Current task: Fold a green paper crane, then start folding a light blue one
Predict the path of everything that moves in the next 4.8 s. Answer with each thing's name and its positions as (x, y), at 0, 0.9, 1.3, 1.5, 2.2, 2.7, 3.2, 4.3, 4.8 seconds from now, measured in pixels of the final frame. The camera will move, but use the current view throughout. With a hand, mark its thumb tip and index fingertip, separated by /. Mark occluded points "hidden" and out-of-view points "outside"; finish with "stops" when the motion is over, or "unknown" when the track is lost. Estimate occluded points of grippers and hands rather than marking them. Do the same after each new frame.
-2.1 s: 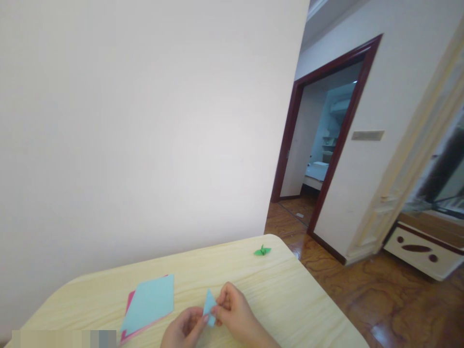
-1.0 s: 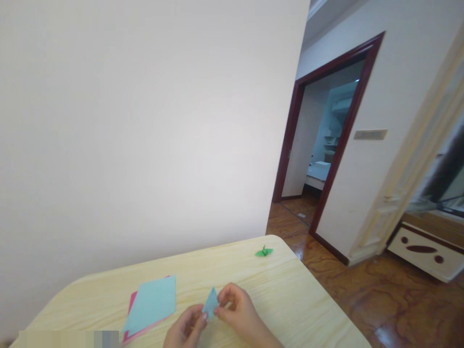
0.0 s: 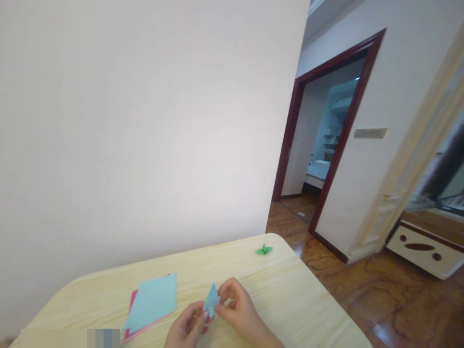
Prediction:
folded light blue origami paper: (211, 301) (211, 302) (210, 309) (207, 312) (204, 319) (203, 321) (205, 317) (203, 315) (216, 315)
left hand: (210, 312)/(212, 308) (208, 309)/(212, 306) (209, 312)/(212, 304) (213, 317)/(212, 303) (206, 308)/(208, 314) (205, 306)/(205, 321) (210, 308)/(204, 327) (203, 302)/(197, 327) (210, 315)/(210, 311)
right hand: (216, 310)/(219, 297) (214, 311)/(217, 310) (219, 313)/(213, 316) (219, 317)/(211, 319) (207, 339)/(206, 333) (210, 332)/(210, 326) (214, 322)/(208, 333) (203, 322)/(206, 320) (215, 318)/(212, 320)

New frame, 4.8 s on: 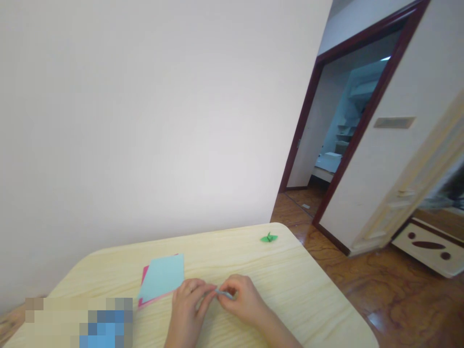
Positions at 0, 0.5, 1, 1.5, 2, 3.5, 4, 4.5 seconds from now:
folded light blue origami paper: (222, 293) (219, 289) (216, 289) (219, 287) (213, 286) (214, 288) (216, 289) (212, 285)
left hand: (216, 293)/(216, 289) (216, 289)/(214, 295) (215, 287)/(215, 297) (215, 287)/(214, 294) (213, 286)/(214, 286) (216, 290)/(216, 286) (217, 290)/(210, 278) (209, 287)/(210, 275)
right hand: (220, 296)/(218, 297) (217, 296)/(219, 280) (216, 293)/(222, 278) (214, 296)/(218, 280) (227, 289)/(216, 292) (222, 283)/(219, 282) (217, 284)/(222, 293) (214, 295)/(224, 285)

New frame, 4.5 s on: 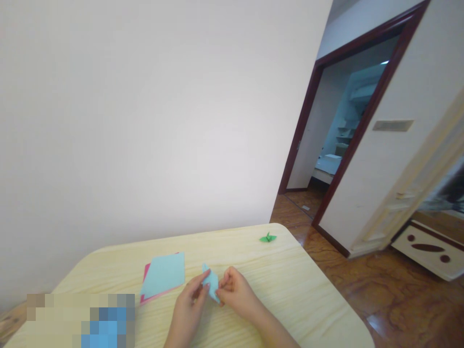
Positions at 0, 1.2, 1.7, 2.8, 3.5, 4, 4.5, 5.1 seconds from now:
folded light blue origami paper: (212, 283) (219, 288) (218, 291) (215, 289) (214, 288) (216, 288) (220, 300) (221, 299)
left hand: (208, 284)/(210, 273) (217, 322)/(219, 293) (210, 298)/(218, 296) (210, 295)/(213, 296) (210, 292)/(211, 292) (209, 291)/(209, 286) (212, 294)/(221, 297) (217, 313)/(221, 312)
right hand: (214, 293)/(224, 283) (227, 278)/(224, 271) (220, 300)/(219, 297) (221, 289)/(221, 292) (221, 288)/(221, 290) (224, 292)/(222, 280) (231, 307)/(227, 302) (227, 308)/(224, 304)

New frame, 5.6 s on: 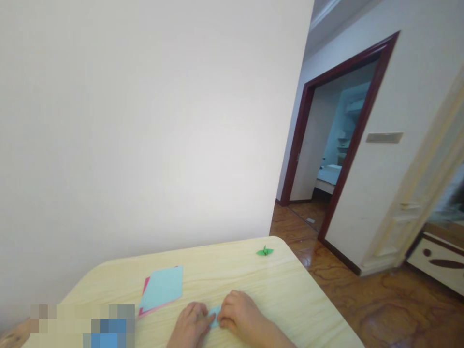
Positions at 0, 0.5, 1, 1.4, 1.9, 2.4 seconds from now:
left hand: (212, 326)/(217, 320) (210, 324)/(219, 320) (210, 320)/(217, 310) (212, 317)/(217, 315) stops
right hand: (220, 325)/(219, 323) (220, 315)/(220, 318) (220, 312)/(220, 314) (220, 309)/(220, 314) (222, 309)/(221, 313) (224, 310)/(226, 304)

